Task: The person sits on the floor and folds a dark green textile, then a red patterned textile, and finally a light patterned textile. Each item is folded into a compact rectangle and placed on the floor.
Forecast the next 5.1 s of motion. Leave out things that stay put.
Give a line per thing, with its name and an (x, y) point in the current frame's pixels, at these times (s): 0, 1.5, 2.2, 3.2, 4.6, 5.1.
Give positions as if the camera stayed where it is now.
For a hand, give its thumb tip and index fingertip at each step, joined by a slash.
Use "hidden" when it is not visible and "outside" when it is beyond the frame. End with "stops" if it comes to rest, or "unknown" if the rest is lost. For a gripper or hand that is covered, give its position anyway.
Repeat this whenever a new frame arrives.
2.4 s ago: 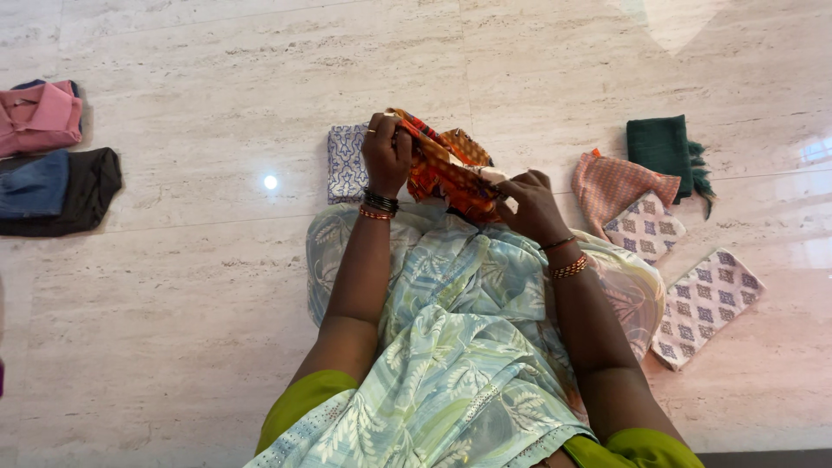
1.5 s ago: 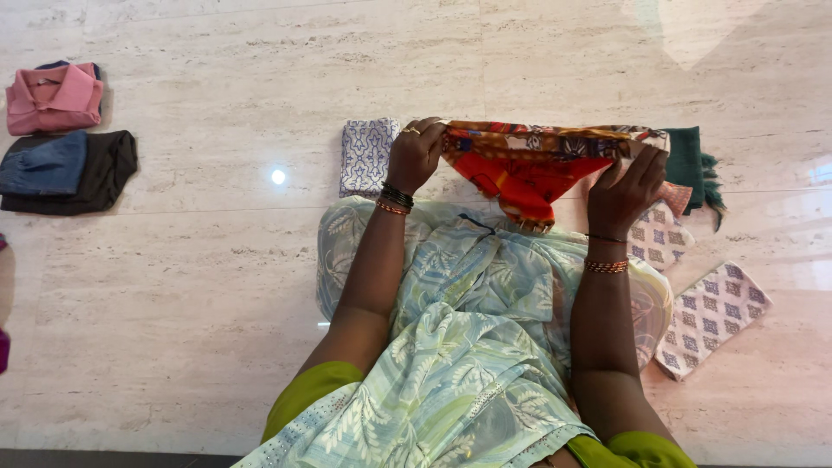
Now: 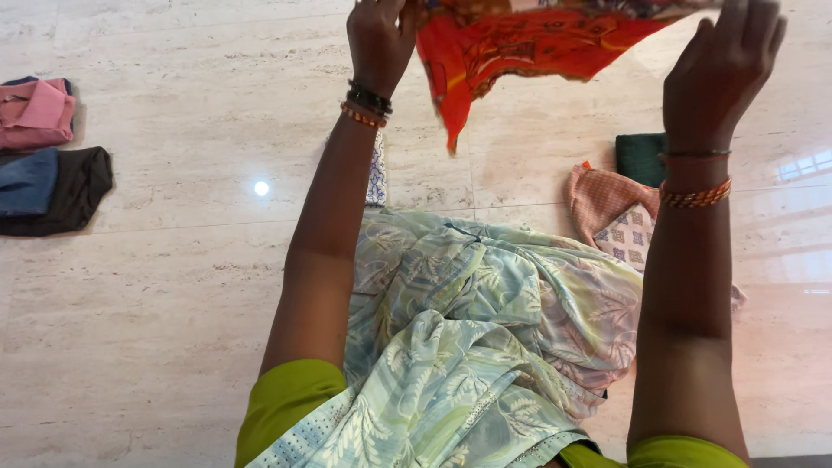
red patterned textile: (526, 39) (491, 86) (484, 156) (479, 145) (490, 158) (468, 176)
left hand: (411, 15)/(408, 14) (383, 13)/(384, 15) (482, 164)/(474, 164) (476, 163)/(476, 160) (485, 175)/(470, 134) (433, 137)/(420, 113)
right hand: (707, 41)/(716, 11) (594, 104)/(602, 88) (516, 190)/(526, 162) (486, 191)/(488, 184) (497, 203)/(495, 197) (527, 192)/(526, 186)

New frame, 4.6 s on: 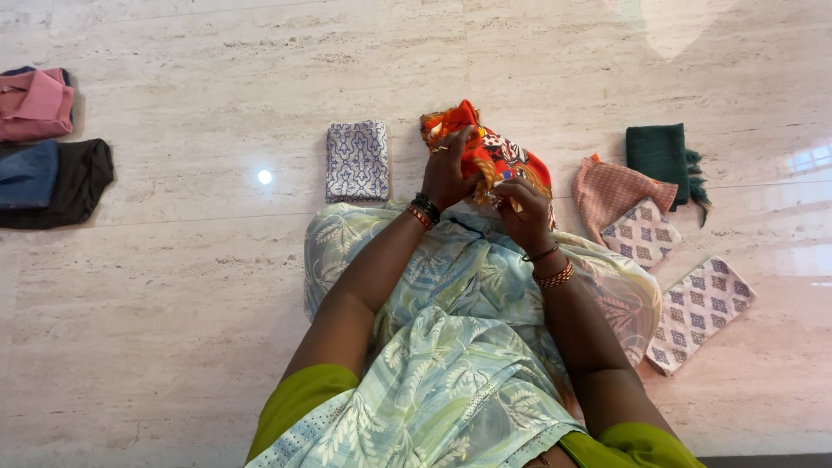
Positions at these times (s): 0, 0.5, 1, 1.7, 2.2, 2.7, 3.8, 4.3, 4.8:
red patterned textile: (491, 152) (469, 171) (546, 169) (583, 158) (571, 152) (579, 156) (542, 170) (534, 174) (535, 177)
left hand: (486, 170)/(470, 127) (433, 130)/(419, 106) (484, 178)/(493, 152) (502, 193)/(529, 181) (541, 197)/(576, 168) (526, 172)/(520, 163) (444, 147)/(448, 148) (437, 141)/(443, 130) (437, 173)/(439, 170)
right hand: (498, 198)/(497, 192) (529, 187)/(528, 180) (632, 119)/(638, 121) (668, 110)/(675, 104) (639, 114)/(644, 105) (637, 132)/(651, 122) (674, 163)/(682, 159) (670, 166)/(678, 161) (663, 161)/(667, 157)

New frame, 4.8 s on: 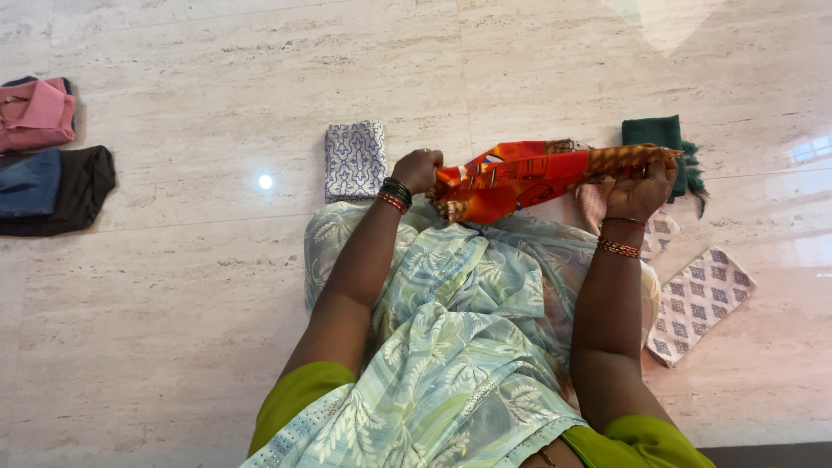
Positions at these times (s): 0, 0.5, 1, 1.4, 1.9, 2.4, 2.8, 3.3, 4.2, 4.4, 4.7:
red patterned textile: (533, 174) (526, 178) (504, 176) (510, 175) (503, 177) (515, 177) (508, 182) (510, 189) (529, 189) (522, 192) (518, 188)
left hand: (435, 171)/(438, 169) (476, 201)/(469, 197) (492, 221)/(518, 212) (510, 218)/(512, 196) (496, 192)/(489, 172) (505, 196)/(498, 191) (495, 186)/(480, 166) (496, 182)/(482, 162) (502, 209)/(517, 198) (500, 213)/(508, 203) (507, 215)/(505, 202)
right hand: (662, 156)/(665, 151) (632, 150)/(639, 143) (573, 161)/(575, 153) (592, 165)/(598, 151) (559, 175)/(557, 166) (597, 167)/(601, 153) (573, 182)/(573, 170) (580, 186)/(562, 178) (605, 162)/(603, 154) (594, 166)/(593, 156) (580, 171)/(579, 157)

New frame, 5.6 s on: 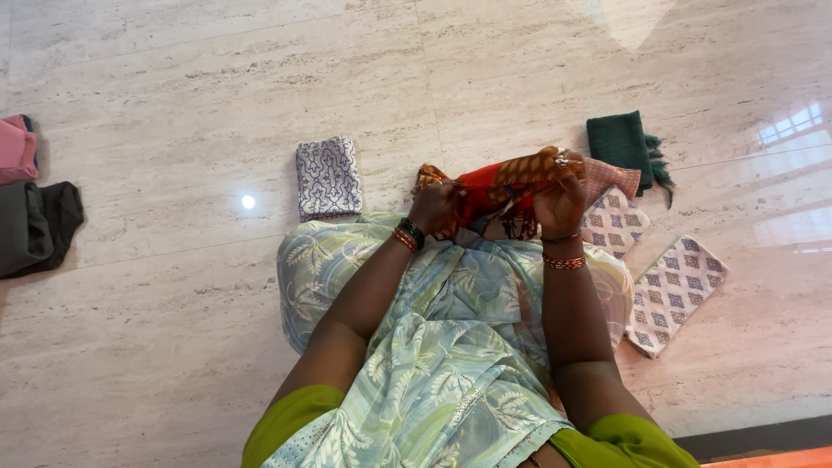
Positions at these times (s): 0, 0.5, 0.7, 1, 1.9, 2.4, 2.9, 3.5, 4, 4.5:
red patterned textile: (494, 190) (497, 192) (485, 197) (502, 201) (518, 93) (517, 159) (506, 150) (525, 155) (522, 161) (530, 163)
left hand: (465, 190)/(458, 194) (444, 177)/(441, 176) (448, 185)/(443, 180) (453, 189)/(446, 176) (397, 103)/(396, 102) (429, 214)/(431, 209) (512, 218)/(536, 196) (484, 223)/(474, 216) (472, 230)/(467, 220) (477, 238)/(491, 226)
right hand: (563, 171)/(562, 161) (562, 172)/(563, 161) (549, 186)/(546, 179) (576, 210)/(571, 206) (689, 97)/(695, 88) (623, 143)/(623, 142) (579, 151)/(580, 144) (615, 147)/(621, 136) (617, 145)/(621, 138) (616, 150)/(623, 143)

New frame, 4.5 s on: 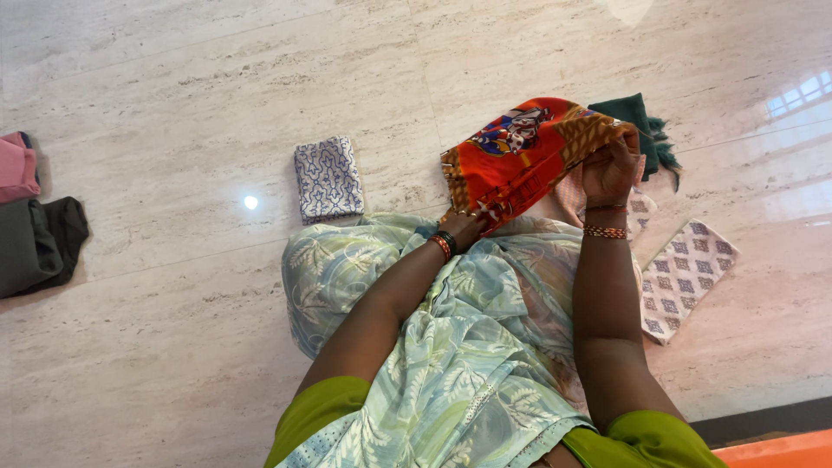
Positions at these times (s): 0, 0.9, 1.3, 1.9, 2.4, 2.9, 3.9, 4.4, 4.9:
red patterned textile: (526, 153) (536, 150) (540, 150) (546, 148) (520, 137) (525, 142) (500, 153) (506, 166) (491, 76)
left hand: (477, 232)/(490, 219) (467, 178)/(464, 177) (490, 240)/(512, 234) (464, 203)/(464, 200) (410, 138)/(421, 122) (417, 152)/(429, 144) (342, 88)/(344, 112) (385, 156)/(367, 151) (336, 8)/outside
right hand: (614, 136)/(621, 128) (655, 129)/(662, 123) (663, 131)/(669, 123) (666, 132)/(673, 123) (663, 132)/(673, 124) (684, 131)/(688, 121) (682, 81)/(677, 94) (671, 81)/(668, 96) (690, 4)/(684, 18)

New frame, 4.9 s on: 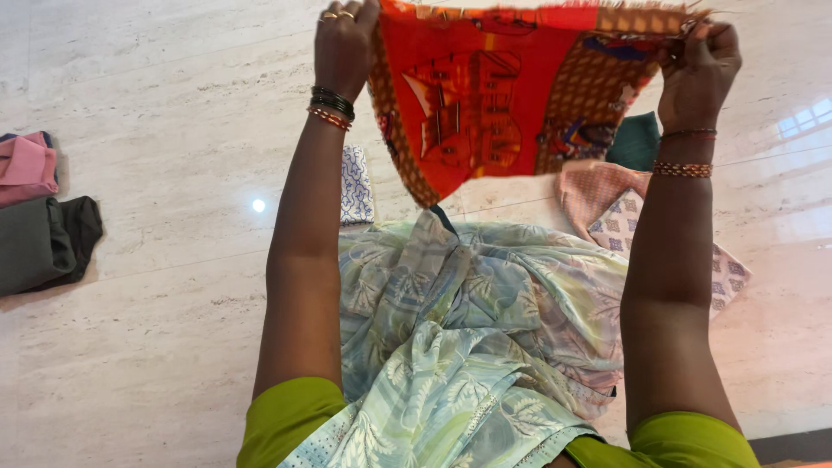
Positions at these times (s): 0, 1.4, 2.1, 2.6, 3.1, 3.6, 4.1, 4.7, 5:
red patterned textile: (507, 91) (492, 79) (484, 185) (478, 181) (480, 183) (482, 179) (480, 181) (492, 179) (488, 179)
left hand: (361, 22)/(373, 5) (359, 72)/(360, 73) (392, 197)/(390, 201) (386, 163)/(386, 163) (389, 168)/(388, 154) (437, 208)/(437, 192) (471, 254)/(475, 244) (448, 235)/(433, 204) (448, 240)/(435, 213)
right hand: (704, 28)/(697, 41) (659, 106)/(654, 114) (587, 188)/(594, 187) (580, 146)/(590, 147) (574, 152)/(590, 137) (571, 179)/(597, 180) (557, 183)/(568, 189) (580, 182)/(585, 188) (574, 174)/(571, 174)

